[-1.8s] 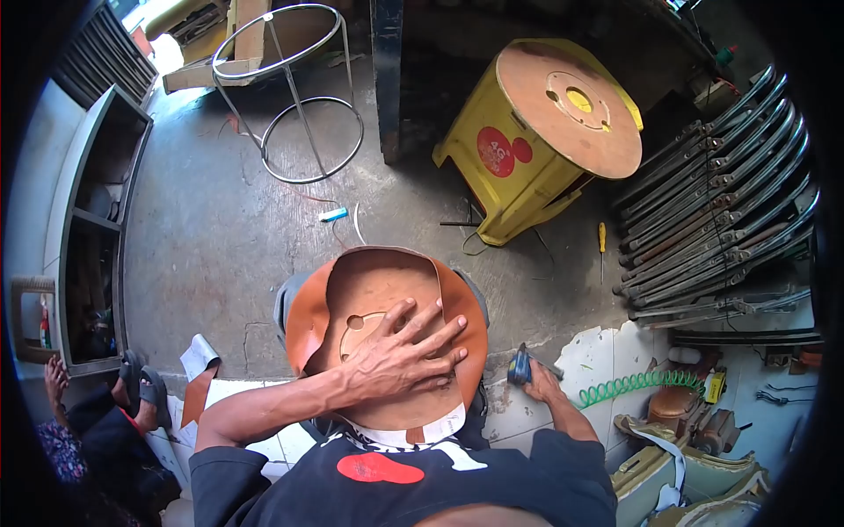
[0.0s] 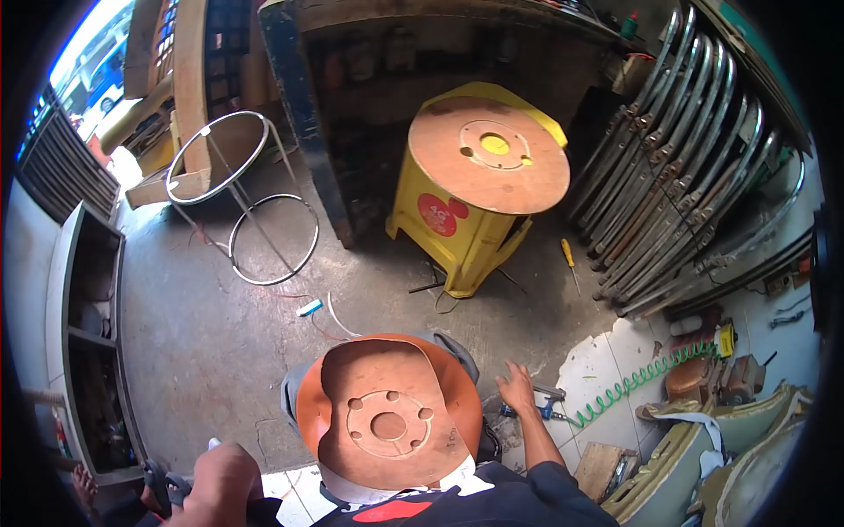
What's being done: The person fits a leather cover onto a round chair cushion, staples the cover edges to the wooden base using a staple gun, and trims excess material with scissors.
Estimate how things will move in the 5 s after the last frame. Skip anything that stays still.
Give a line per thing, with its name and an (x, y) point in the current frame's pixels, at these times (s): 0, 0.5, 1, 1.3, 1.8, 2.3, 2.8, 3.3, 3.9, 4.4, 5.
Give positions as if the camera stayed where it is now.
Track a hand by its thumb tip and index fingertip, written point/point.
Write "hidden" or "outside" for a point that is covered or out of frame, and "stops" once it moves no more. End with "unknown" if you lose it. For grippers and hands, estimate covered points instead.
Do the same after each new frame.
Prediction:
round seat cushion with brown leather cover: (388, 414) (388, 414) (351, 423) (398, 407) (583, 347) hidden hidden hidden hidden (599, 367) (565, 377)
white power plug with cord: hidden hidden hidden hidden (774, 279) (790, 277) (793, 274) (794, 271) (780, 273) hidden hidden

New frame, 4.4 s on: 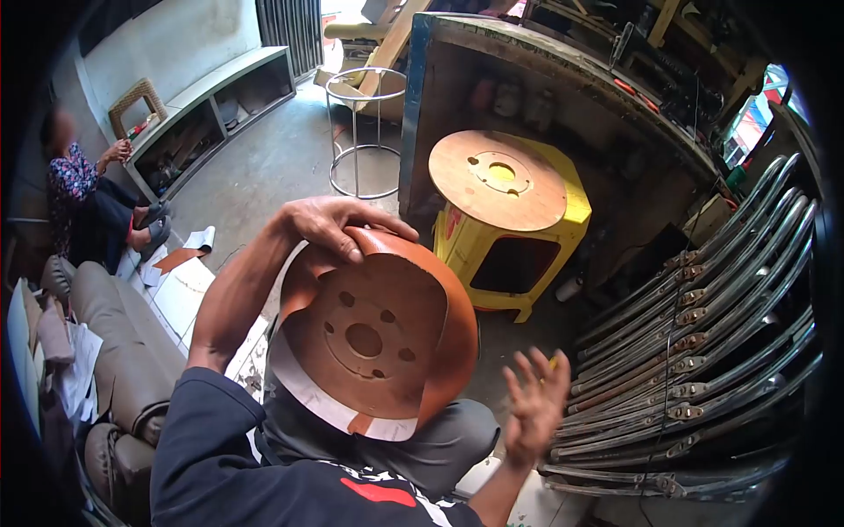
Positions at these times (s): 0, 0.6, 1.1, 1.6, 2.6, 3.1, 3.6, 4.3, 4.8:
round seat cushion with brown leather cover: (377, 332) (344, 291) (290, 371) (292, 367) (394, 391) (331, 378) (339, 375) (338, 376) (377, 359)
blue pneumatic staple gun with green hose: hidden hidden hidden hidden (460, 506) (461, 510) (478, 455) (438, 454) (471, 488)
left hand: (358, 271)/(409, 235) (294, 229)/(343, 233) (240, 287)/(271, 310) (262, 315)/(287, 319) (477, 432)/(457, 430) (400, 415)/(390, 406) (388, 409)/(384, 398) (386, 410)/(387, 397) (404, 426)/(412, 417)
right hand: (534, 411)/(556, 361) (287, 360)/(347, 315) (362, 296)/(348, 308) (215, 391)/(232, 347) (458, 487)/(468, 479) (452, 513)/(457, 504) (458, 467)/(469, 456) (436, 461)/(442, 434) (460, 485)/(483, 480)

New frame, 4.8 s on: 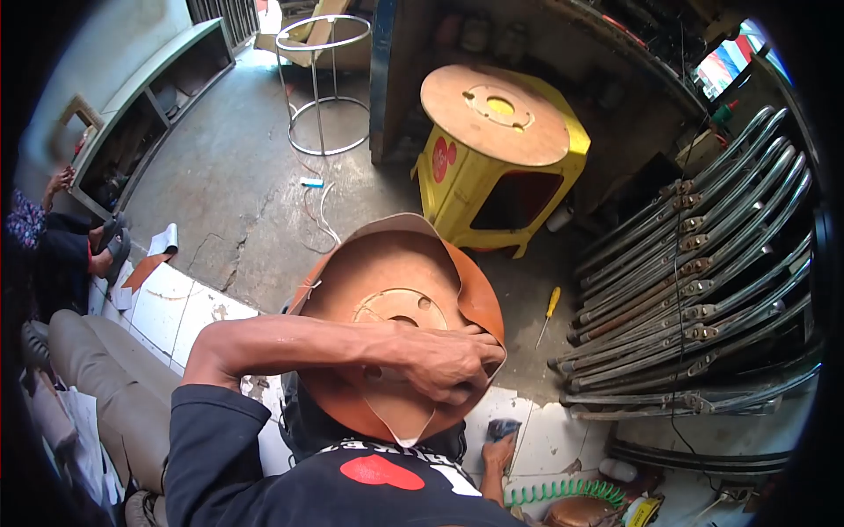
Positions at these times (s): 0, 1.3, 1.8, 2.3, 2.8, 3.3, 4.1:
round seat cushion with brown leather cover: (398, 327) (304, 386) (335, 364) (340, 376) (419, 362) (396, 363) (399, 365)
blue pneumatic staple gun with green hose: (501, 433) hidden hidden (485, 431) (494, 442) (530, 421) (541, 432)
left hand: (460, 397)/(465, 384) (262, 328)/(302, 330) (272, 336)/(307, 330) (290, 343)/(320, 355) (492, 388)/(479, 395) (453, 404)/(450, 391) (456, 409)/(455, 396)
right hand: (492, 433)/(512, 423) (308, 295)/(300, 282) (276, 460)/(255, 418) (490, 355)/(497, 339) (483, 455)/(499, 443) (521, 435)/(525, 420) (527, 445)/(535, 427)

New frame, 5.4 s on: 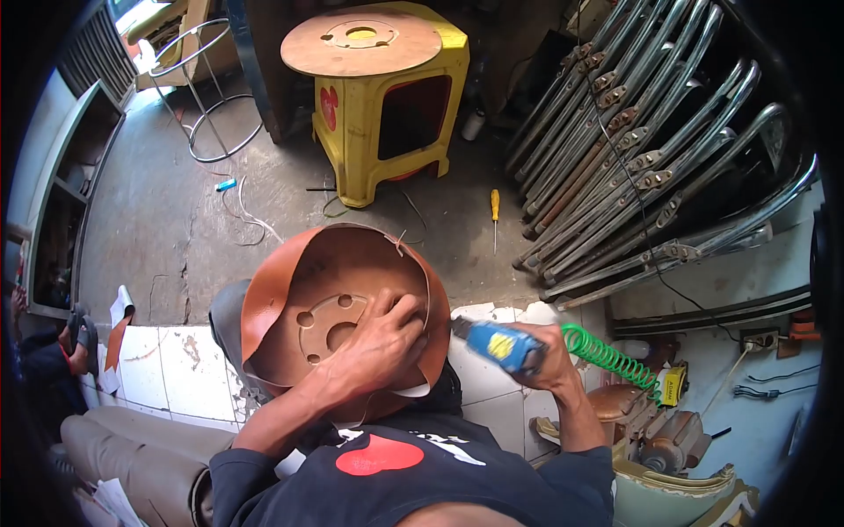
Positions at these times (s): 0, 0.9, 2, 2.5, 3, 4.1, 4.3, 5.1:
round seat cushion with brown leather cover: (346, 320) (324, 362) (294, 361) (355, 373) (364, 337) (350, 338) (352, 334) (356, 333)
blue pneumatic staple gun with green hose: (498, 344) (492, 346) (492, 346) (492, 352) (491, 337) (475, 359) (482, 376) (494, 378)
left hand: (420, 342)/(415, 333) (289, 352)/(315, 348) (260, 343)/(273, 330) (357, 311)/(378, 331) (446, 344)/(431, 357) (425, 332)/(411, 350) (427, 330)/(413, 348) (422, 368)/(403, 370)
right hand: (494, 360)/(499, 334) (401, 259)/(382, 238) (283, 467)/(254, 431) (475, 326)/(483, 315) (482, 348)/(490, 328) (487, 377)/(480, 345) (483, 394)/(481, 358) (488, 399)/(489, 367)

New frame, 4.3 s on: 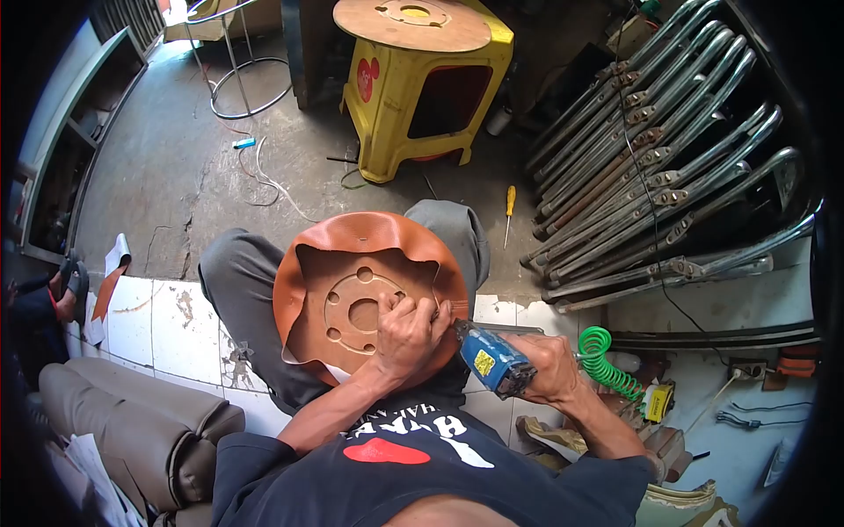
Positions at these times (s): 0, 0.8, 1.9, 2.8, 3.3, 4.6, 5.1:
blue pneumatic staple gun with green hose: (493, 358) (504, 361) (473, 363) (458, 367) (464, 371) (452, 378) (489, 339)
left hand: (445, 305)/(430, 321) (436, 344)/(416, 344) (429, 332)/(421, 327) (424, 330)/(413, 328) (419, 344)/(410, 336) (416, 345)/(407, 338) (469, 278)/(448, 272)
right hand: (495, 375)/(498, 338) (499, 381)/(505, 348) (468, 385)/(479, 355) (453, 391)/(468, 362) (453, 397)/(465, 364) (452, 398)/(463, 376) (487, 354)/(498, 334)

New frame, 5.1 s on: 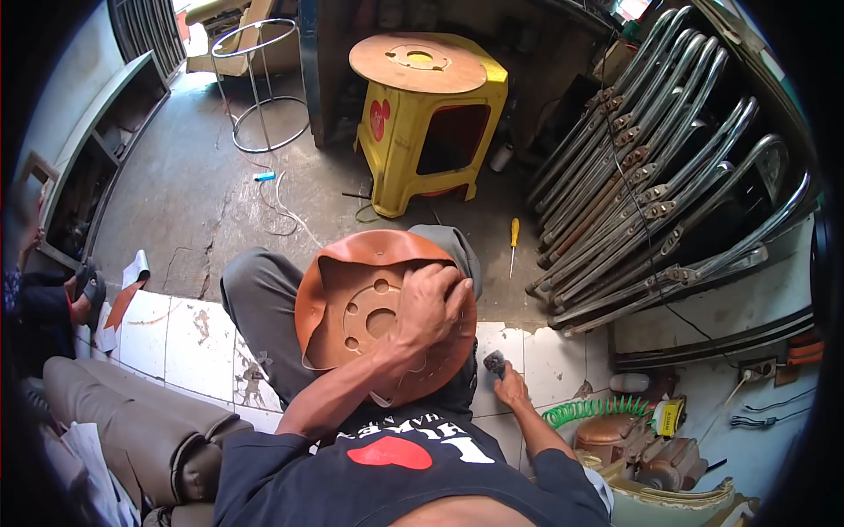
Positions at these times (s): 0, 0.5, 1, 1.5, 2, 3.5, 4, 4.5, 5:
round seat cushion with brown leather cover: (385, 316) (355, 351) (336, 359) (358, 352) (399, 295) (382, 295) stops
blue pneumatic staple gun with green hose: (497, 366) (498, 373) (498, 383) (499, 397) (499, 397) (482, 333) (481, 343) (480, 347) (477, 353)
left hand: (471, 289)/(453, 285) (287, 325)/(330, 298) (310, 301)/(342, 315) (331, 297)/(361, 311) (465, 321)/(446, 333) (449, 318)/(436, 334) (447, 312)/(433, 328) stops
right hand: (496, 379)/(505, 360) (419, 227)/(381, 230) (346, 291)/(331, 271) (386, 373)/(394, 335) (489, 361)/(487, 356) (492, 349)/(498, 320) (486, 359)/(495, 336) (479, 362)/(490, 337) (473, 370)/(485, 345)

